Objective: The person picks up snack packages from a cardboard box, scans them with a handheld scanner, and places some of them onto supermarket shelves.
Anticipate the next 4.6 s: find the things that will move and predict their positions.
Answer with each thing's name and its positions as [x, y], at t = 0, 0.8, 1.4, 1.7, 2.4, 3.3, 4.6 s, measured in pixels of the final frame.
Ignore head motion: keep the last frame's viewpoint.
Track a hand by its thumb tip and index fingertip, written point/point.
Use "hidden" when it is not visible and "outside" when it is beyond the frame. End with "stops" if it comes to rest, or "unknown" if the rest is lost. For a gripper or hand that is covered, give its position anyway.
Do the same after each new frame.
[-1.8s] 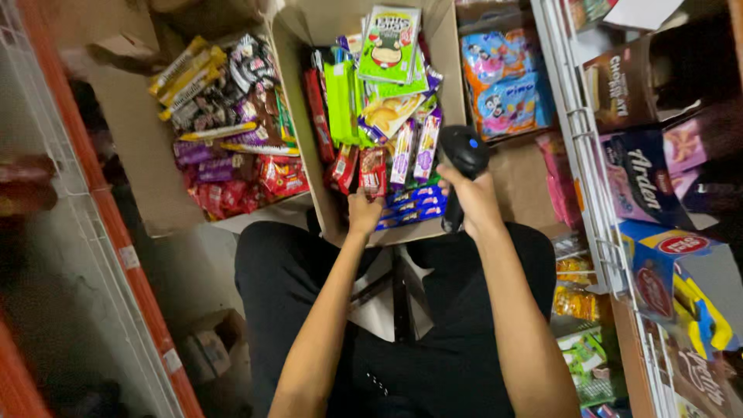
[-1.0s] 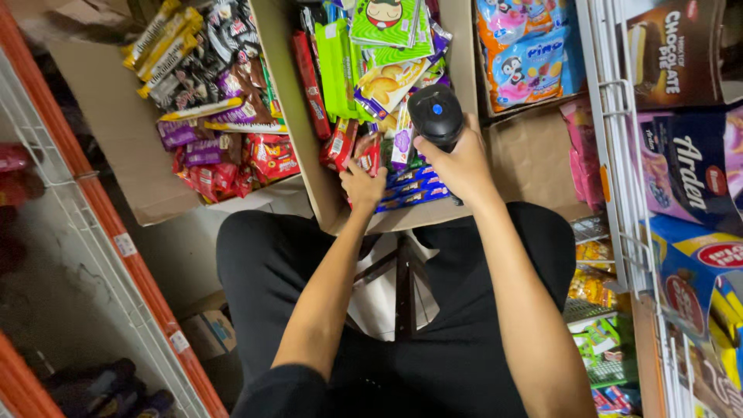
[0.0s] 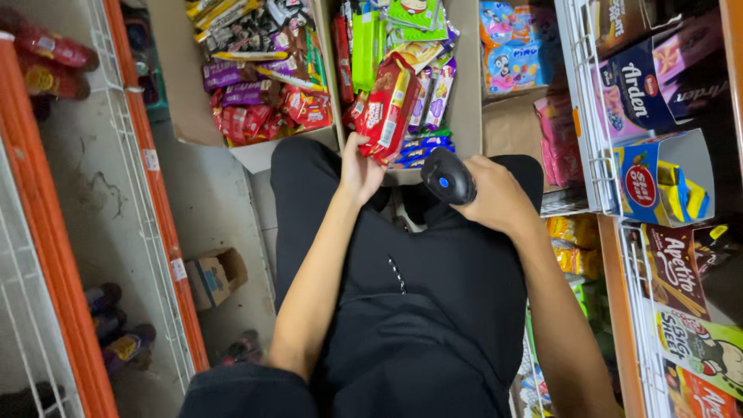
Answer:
black handheld barcode scanner: [448, 178] [513, 143] [615, 82] outside hidden outside [423, 99]
red Good Time cookie pack: [388, 108] [441, 130] outside outside hidden hidden hidden
left hand: [367, 137]/[384, 121] [403, 170]/[386, 109] [544, 39]/outside outside unknown
right hand: [451, 199]/[458, 180] [530, 118]/[495, 120] [613, 43]/[608, 41] outside unknown

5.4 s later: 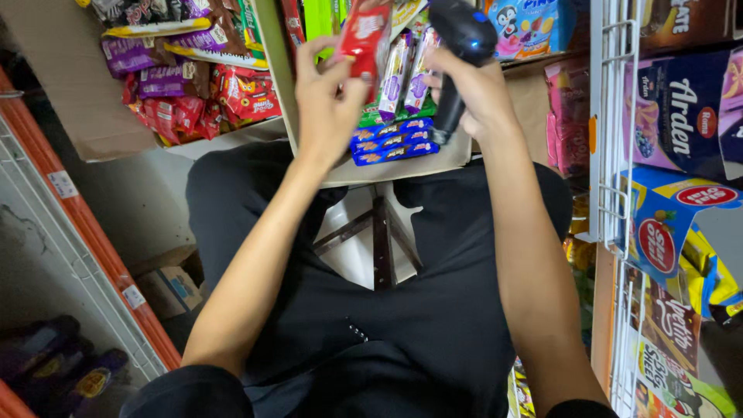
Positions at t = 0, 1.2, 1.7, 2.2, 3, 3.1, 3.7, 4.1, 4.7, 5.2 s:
black handheld barcode scanner: [460, 46] [399, 78] [367, 130] [428, 59] [480, 13] outside hidden hidden hidden outside
red Good Time cookie pack: [365, 41] [330, 52] [316, 75] [343, 48] outside outside hidden hidden hidden hidden
left hand: [358, 84]/[360, 73] [344, 48]/[322, 26] [329, 68]/[309, 50] [356, 79]/[327, 40] [357, 86]/[319, 3] [419, 73]/outside unknown
right hand: [432, 56]/[431, 51] [397, 106]/[408, 78] [386, 147]/[372, 119] [406, 64]/[404, 68] [411, 66]/outside [460, 27]/outside unknown

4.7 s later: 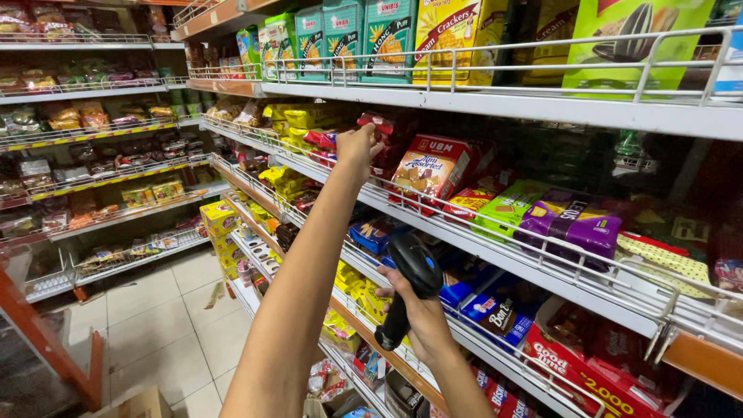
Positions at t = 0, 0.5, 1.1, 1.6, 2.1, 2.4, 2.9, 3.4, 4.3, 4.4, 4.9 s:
black handheld barcode scanner: [412, 272] [354, 374] outside outside outside outside outside outside [354, 290] [362, 257] [397, 218]
red Good Time cookie pack: hidden hidden outside outside outside outside outside outside [312, 277] [309, 228] [334, 125]
left hand: [373, 122]/[370, 129] [305, 343]/[305, 330] outside outside outside outside outside outside [313, 305]/[288, 286] [314, 257]/[284, 237] [343, 141]/[311, 119]
right hand: [393, 276]/[389, 261] [341, 398]/[349, 391] outside outside outside outside outside outside [330, 298]/[327, 284] [336, 261]/[343, 260] [369, 225]/[377, 226]

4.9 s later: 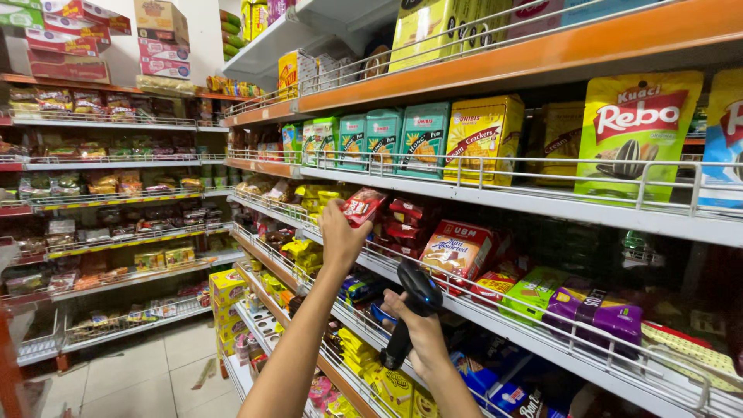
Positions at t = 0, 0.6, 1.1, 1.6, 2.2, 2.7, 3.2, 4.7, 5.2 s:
black handheld barcode scanner: [416, 294] [421, 295] [410, 324] [398, 280] [413, 272] [436, 278] [439, 281] outside outside
red Good Time cookie pack: [361, 208] [334, 235] [362, 290] [361, 251] [347, 206] [372, 203] [366, 196] hidden hidden
left hand: [368, 222]/[342, 202] [333, 239]/[300, 220] [329, 278]/[336, 259] [359, 271]/[352, 252] [342, 213]/[346, 213] [361, 198]/[367, 202] [364, 200]/[361, 200] outside outside
right hand: [390, 299]/[396, 301] [401, 298]/[402, 298] [420, 294]/[398, 296] [364, 286]/[371, 270] [382, 281]/[391, 277] [408, 284]/[415, 272] [412, 290]/[419, 283] outside outside

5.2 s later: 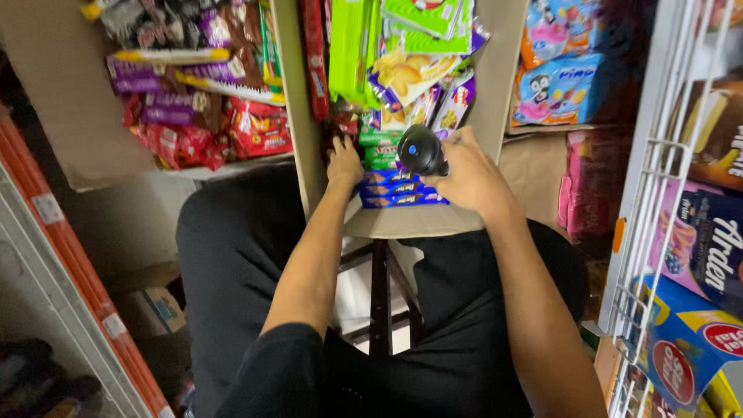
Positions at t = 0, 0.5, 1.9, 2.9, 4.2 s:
black handheld barcode scanner: [423, 152] [426, 153] [461, 111] [436, 157] [547, 123]
red Good Time cookie pack: [344, 125] [343, 138] [384, 137] [342, 130] [466, 110]
left hand: [358, 169]/[346, 143] [346, 158]/[345, 152] [371, 77]/[399, 83] [363, 85]/[369, 71] [428, 139]/[334, 73]
right hand: [426, 186]/[433, 161] [432, 185]/[433, 152] [438, 117]/[422, 112] [435, 190]/[431, 150] [504, 115]/[507, 89]

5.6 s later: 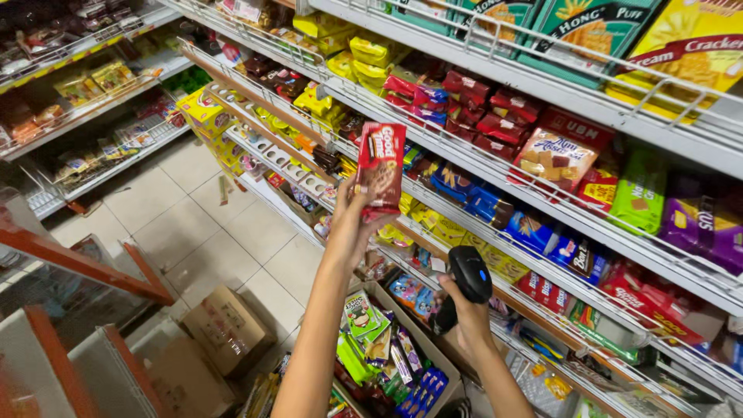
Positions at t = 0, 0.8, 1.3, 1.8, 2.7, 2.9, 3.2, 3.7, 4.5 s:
black handheld barcode scanner: [467, 279] [492, 243] [457, 323] [432, 402] [413, 393] [418, 399] [420, 401] [429, 406] [467, 371]
red Good Time cookie pack: [380, 170] [398, 84] hidden hidden hidden hidden hidden hidden hidden
red Good Time cookie pack: hidden hidden hidden [376, 381] [378, 402] [378, 403] [392, 389] [402, 400] [409, 376]
left hand: [368, 196]/[362, 177] [398, 78]/[386, 83] [378, 264]/[381, 261] [364, 413]/[365, 413] [383, 405]/[383, 405] [386, 408]/[384, 404] [389, 412]/[387, 402] outside/[407, 407] [415, 380]/[403, 367]
right hand: [443, 284]/[447, 279] [474, 248]/[473, 244] [440, 334]/[443, 326] [422, 412]/[424, 412] [407, 402]/[413, 400] [409, 407]/[413, 409] [408, 398]/[412, 405] [421, 406]/[405, 409] [475, 393]/[475, 373]

